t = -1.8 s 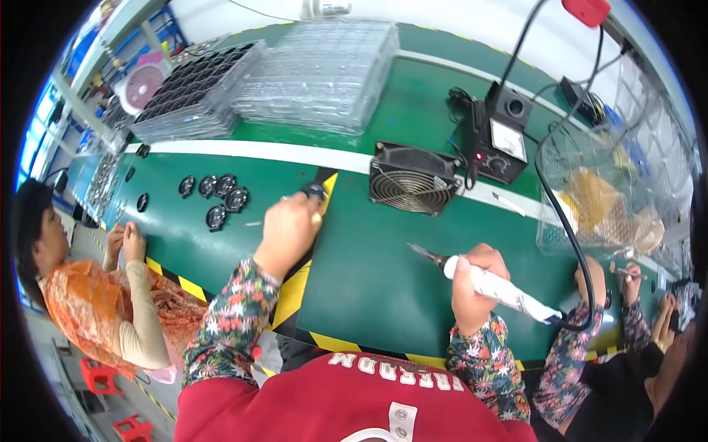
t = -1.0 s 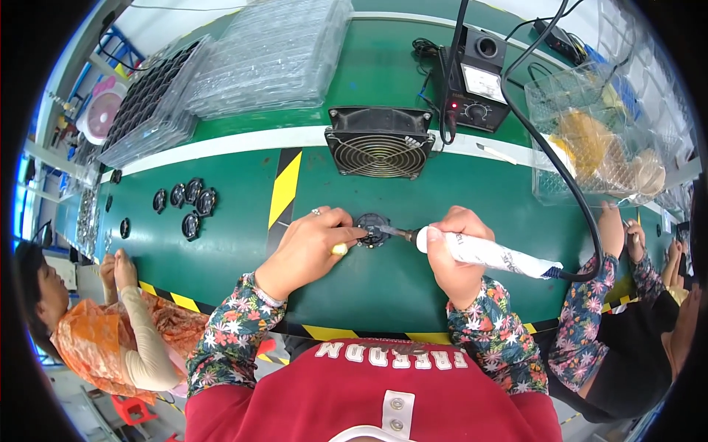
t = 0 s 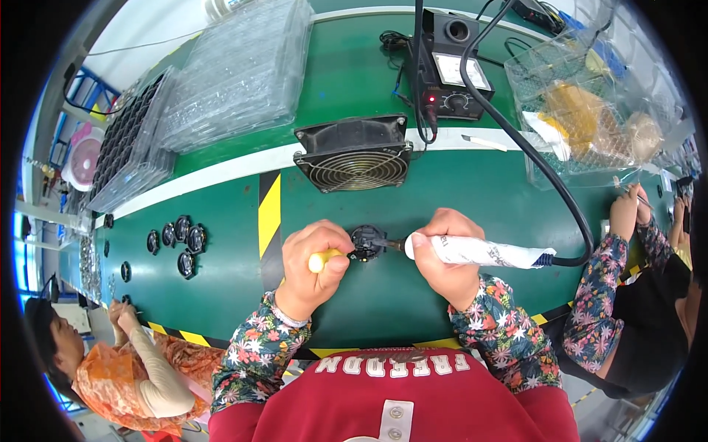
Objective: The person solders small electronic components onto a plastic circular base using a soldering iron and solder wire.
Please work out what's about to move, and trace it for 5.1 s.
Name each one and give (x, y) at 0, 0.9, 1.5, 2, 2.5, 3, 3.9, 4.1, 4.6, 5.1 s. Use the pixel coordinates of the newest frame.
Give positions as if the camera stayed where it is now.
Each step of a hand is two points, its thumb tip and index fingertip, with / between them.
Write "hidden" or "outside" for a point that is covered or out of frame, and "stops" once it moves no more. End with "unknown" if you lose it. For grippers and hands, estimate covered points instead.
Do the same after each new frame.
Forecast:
soldering iron with white wrapped handle: (467, 251) (457, 249) (453, 256) (453, 256) (456, 255) (453, 256) (465, 250) stops
left hand: (352, 259)/(350, 249) (351, 246)/(348, 255) (353, 239)/(349, 250) (353, 239)/(349, 250) (352, 240)/(349, 251) (358, 241)/(350, 251) (363, 242)/(350, 252) (366, 243)/(350, 252) (361, 241)/(352, 252) (359, 240)/(350, 251)
right hand: (421, 234)/(431, 241) (407, 234)/(420, 240) (403, 237)/(419, 245) (403, 236)/(420, 245) (403, 236)/(420, 246) (402, 237)/(418, 246) (414, 234)/(431, 245) stops

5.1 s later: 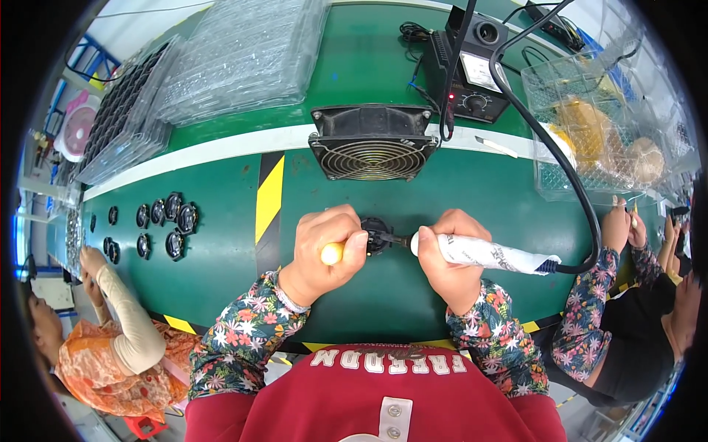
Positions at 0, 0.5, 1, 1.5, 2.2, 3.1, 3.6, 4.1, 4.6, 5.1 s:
soldering iron with white wrapped handle: (473, 251) (474, 255) (470, 262) (471, 256) (463, 264) (478, 253) (494, 256) (507, 253) (500, 247) (496, 252)
yellow-handled pointed tool: (332, 253) (332, 250) (332, 248) (333, 246) (334, 247) (324, 259) (341, 260) (428, 286) (203, 230) (328, 265)
black round plastic base: (374, 234) (374, 234) (374, 234) (374, 234) (374, 234) (374, 234) (373, 230) (499, 231) (576, 231) (576, 231)
black round plastic base: (188, 218) (188, 218) (188, 218) (188, 218) (188, 218) (188, 218) (188, 218) (188, 218) (191, 219) (346, 231)
right hand: (426, 231)/(441, 243) (425, 234)/(442, 247) (419, 239)/(439, 251) (421, 236)/(436, 245) (410, 240)/(432, 250) (430, 230)/(446, 242) (447, 224)/(459, 228) (468, 222)/(475, 227) (459, 222)/(469, 226) (444, 230)/(455, 233)

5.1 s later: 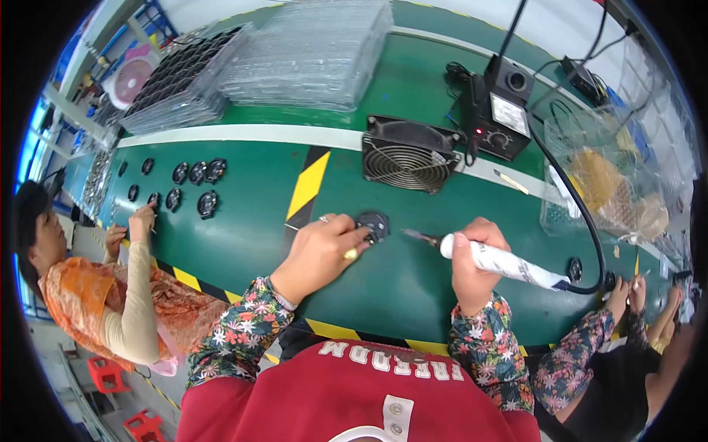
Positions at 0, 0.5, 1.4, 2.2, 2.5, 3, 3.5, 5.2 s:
soldering iron with white wrapped handle: (500, 262) (492, 260) (480, 262) (474, 265) (475, 264) (476, 266) (480, 267) (486, 260)
yellow-handled pointed tool: (348, 254) (337, 229) (362, 262) (354, 251) (354, 250) (355, 248) (358, 246) (362, 248)
black round plastic base: (372, 227) (398, 236) stops
left hand: (366, 245)/(370, 232) (390, 233)/(375, 220) (401, 254)/(384, 254) (394, 234)/(379, 245) (394, 233)/(381, 244) (393, 231)/(381, 244) (395, 229)/(383, 242) (401, 233)/(383, 242)
right hand: (458, 236)/(467, 241) (451, 236)/(460, 245) (438, 239)/(448, 244) (431, 239)/(446, 247) (431, 237)/(445, 247) (433, 237)/(447, 248) (436, 239)/(449, 249) (443, 236)/(455, 251)

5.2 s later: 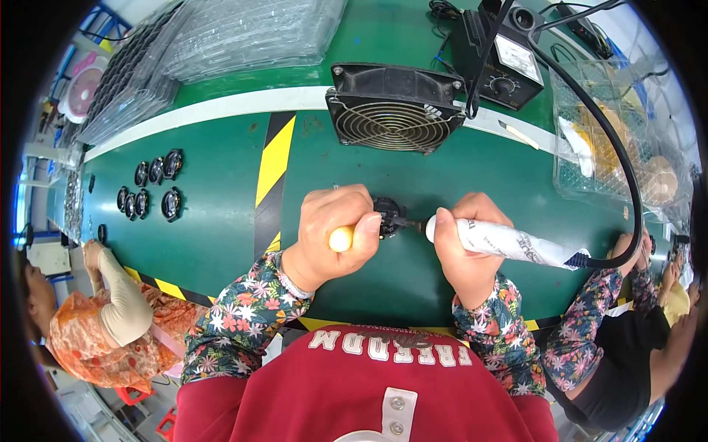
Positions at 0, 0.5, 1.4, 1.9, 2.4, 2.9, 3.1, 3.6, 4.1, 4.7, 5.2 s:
soldering iron with white wrapped handle: (496, 240) (493, 247) (495, 253) (489, 244) (477, 268) (477, 270) (483, 264) (477, 259) (485, 241) (495, 239) (507, 236)
right hand: (442, 211)/(457, 228) (437, 219)/(459, 233) (439, 222)/(457, 231) (436, 220)/(451, 230) (422, 234)/(441, 242) (425, 234)/(442, 242) (429, 230)/(447, 237) (423, 228)/(442, 235) (433, 217)/(450, 231) (445, 210)/(463, 227) (462, 202)/(473, 216)

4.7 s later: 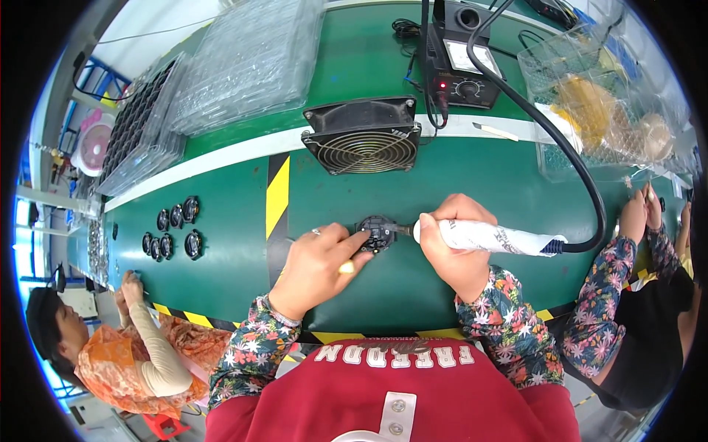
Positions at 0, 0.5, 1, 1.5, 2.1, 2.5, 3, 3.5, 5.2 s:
soldering iron with white wrapped handle: (478, 235) (490, 231) (527, 226) (497, 232) (483, 235) (482, 236) (474, 236) (471, 237) hidden
yellow-handled pointed tool: (345, 266) (355, 262) (450, 292) (206, 255) (353, 267) (316, 257) (333, 253) (332, 259) (332, 258)
black round plastic base: (195, 244) (195, 244) (195, 244) (195, 245) (370, 233) stops
left hand: (366, 254)/(368, 237) (376, 253)/(377, 232) (452, 280)/(461, 262) (216, 241)/(205, 243) (370, 257)/(372, 242) (357, 265)/(346, 239) (373, 260)/(358, 242) (366, 250)/(360, 245) (367, 242)/(361, 244)
right hand: (425, 218)/(446, 230) (441, 208)/(454, 218) (495, 193)/(501, 206) (459, 206)/(467, 213) (429, 220)/(441, 225) (429, 221)/(441, 226) (422, 220)/(437, 226) (413, 222)/(432, 227) unknown

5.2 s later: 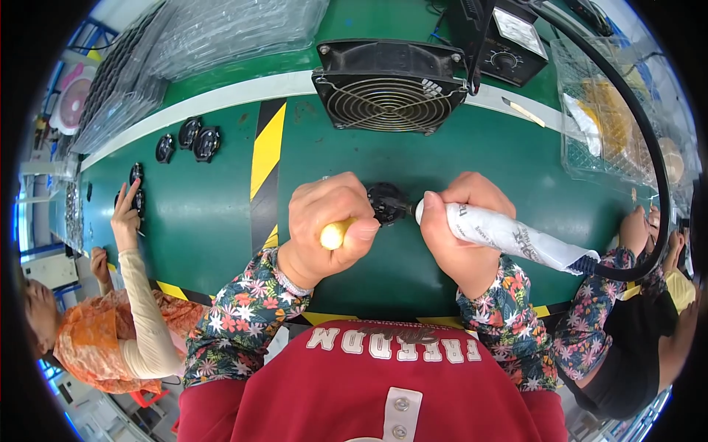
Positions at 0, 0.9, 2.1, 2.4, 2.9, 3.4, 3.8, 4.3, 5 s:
soldering iron with white wrapped handle: hidden (504, 217) (504, 222) (505, 216) (508, 213) (508, 216) (500, 238) (506, 227) (498, 226)
yellow-handled pointed tool: (335, 234) hidden (342, 233) (344, 231) (350, 229) (349, 228) (346, 225) (337, 211) (339, 216)

